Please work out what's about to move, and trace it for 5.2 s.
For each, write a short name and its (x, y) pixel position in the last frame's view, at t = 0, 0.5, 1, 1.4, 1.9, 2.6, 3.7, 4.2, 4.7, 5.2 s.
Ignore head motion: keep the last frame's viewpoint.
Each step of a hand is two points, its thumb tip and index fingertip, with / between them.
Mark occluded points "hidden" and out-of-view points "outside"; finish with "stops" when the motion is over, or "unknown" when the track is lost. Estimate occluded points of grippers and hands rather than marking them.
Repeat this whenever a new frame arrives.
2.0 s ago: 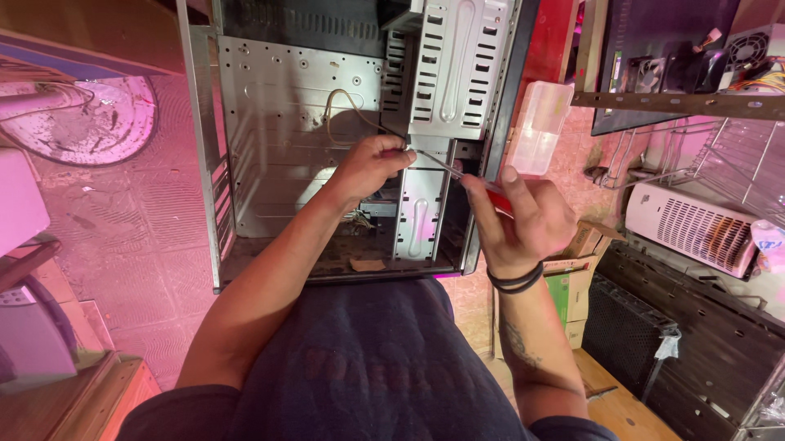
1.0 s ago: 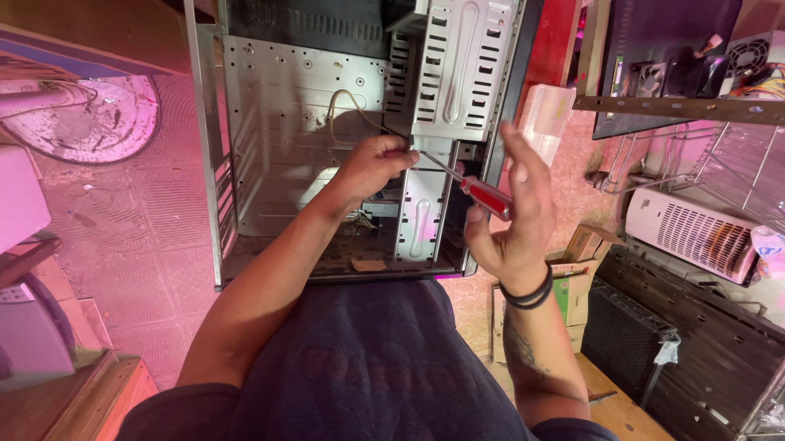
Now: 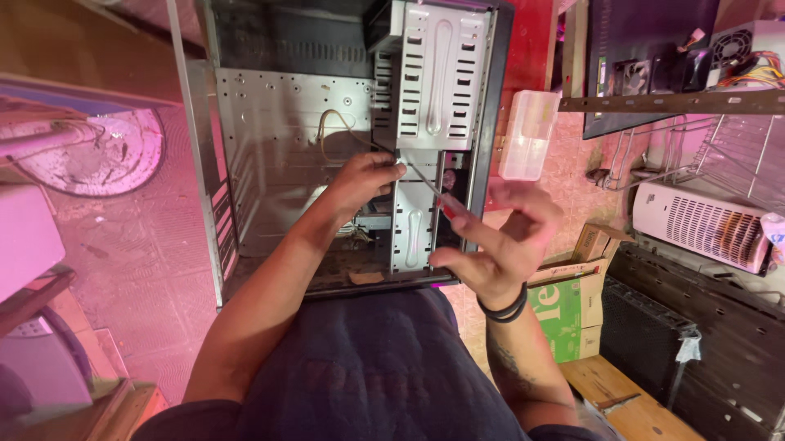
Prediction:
red-handled screwdriver: (442, 200) (459, 195) (462, 200) (467, 205) (469, 201) (471, 193) hidden (534, 180) (518, 196) (483, 188)
left hand: (408, 169)/(404, 161) (402, 169)/(396, 167) (401, 168)/(393, 166) (399, 167)/(392, 169) (403, 167)/(396, 167) (404, 165)/(397, 167) (399, 166)/(394, 166) stops
right hand: (449, 251)/(458, 215) (453, 217)/(456, 212) (447, 216)/(461, 225) (447, 236)/(454, 233) (455, 222)/(460, 219) (439, 238)/(460, 220) (460, 157)/(494, 149) (536, 194)/(576, 170) (526, 203)/(572, 177) (478, 193)/(497, 171)

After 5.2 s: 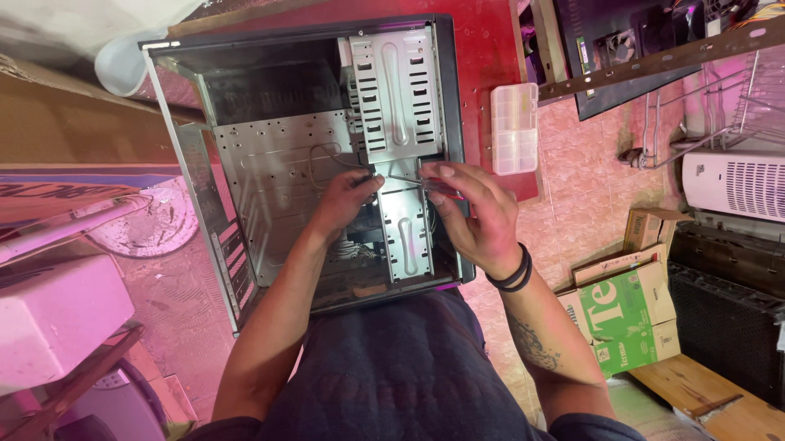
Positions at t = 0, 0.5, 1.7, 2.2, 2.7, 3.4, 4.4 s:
red-handled screwdriver: (429, 185) (414, 188) (408, 189) (394, 164) (396, 199) (387, 200) hidden
right hand: (427, 190)/(436, 166) (420, 196)/(413, 179) (434, 175)/(413, 191) (396, 178)/(412, 173) (412, 203)/(408, 187) (386, 199)/(365, 192) (418, 188)/(412, 230)

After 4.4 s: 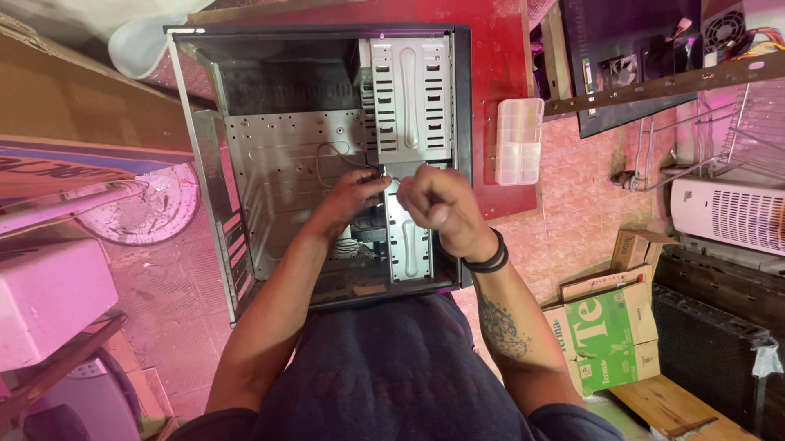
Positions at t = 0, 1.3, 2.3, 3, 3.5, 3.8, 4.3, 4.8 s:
red-handled screwdriver: hidden (423, 221) (410, 204) (420, 210) (419, 204) (418, 200) (411, 189) (434, 206)
right hand: (438, 186)/(426, 227) (464, 210)/(415, 212) (404, 246)/(415, 205) (420, 235)/(423, 220) (390, 210)/(391, 210) (429, 192)/(408, 183) (411, 202)/(414, 199) (492, 205)/(431, 212)

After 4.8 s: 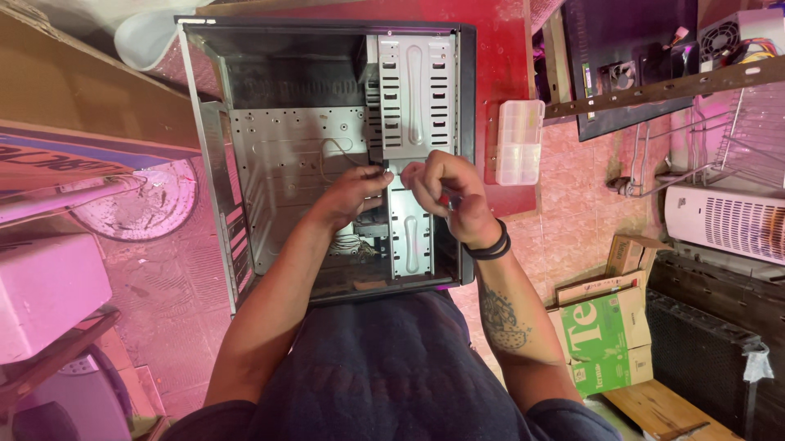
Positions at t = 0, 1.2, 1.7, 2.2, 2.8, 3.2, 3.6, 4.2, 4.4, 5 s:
red-handled screwdriver: (439, 196) (407, 228) (408, 188) (437, 217) (426, 189) (417, 168) (425, 205) (445, 201) (454, 181) (484, 185)
right hand: (497, 194)/(436, 203) (415, 252)/(392, 218) (421, 191)/(403, 200) (464, 199)/(432, 217) (416, 219)/(398, 236) (422, 174)/(413, 178) (449, 206)/(404, 213) (462, 174)/(428, 221) (541, 155)/(452, 182) (420, 188)/(426, 181)

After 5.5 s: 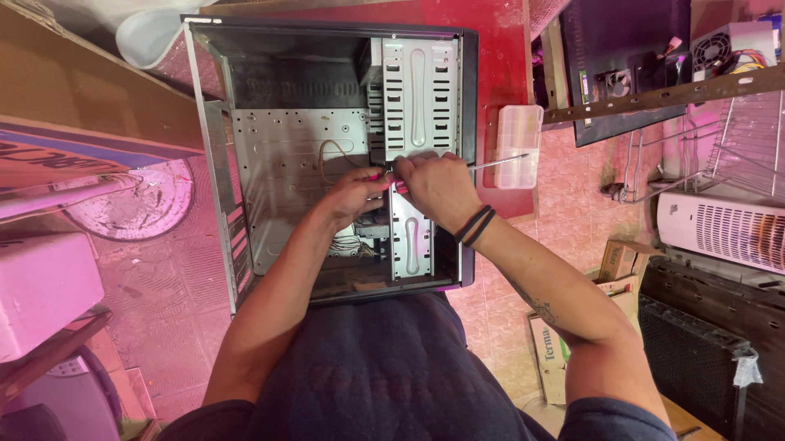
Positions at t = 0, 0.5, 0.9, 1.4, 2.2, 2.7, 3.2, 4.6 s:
red-handled screwdriver: (469, 170) (471, 171) (470, 163) (561, 199) (535, 126) (523, 92) (515, 145) (492, 168)
small flashlight with cord loop: (375, 176) (375, 177) (375, 176) (372, 173) (329, 171) (320, 173) (325, 174) (371, 177)
left hand: (392, 178)/(389, 173) (394, 178)/(391, 172) (393, 177)/(390, 172) (392, 174)/(382, 170) (346, 173)/(339, 159) (328, 177)/(322, 164) (335, 176)/(329, 164) (389, 174)/(389, 177)
right hand: (406, 180)/(405, 166) (407, 182)/(409, 169) (410, 179)/(414, 173) (522, 184)/(534, 177) (475, 135)/(479, 128) (510, 94)/(502, 88) (476, 124)/(476, 120) (463, 167)/(456, 158)

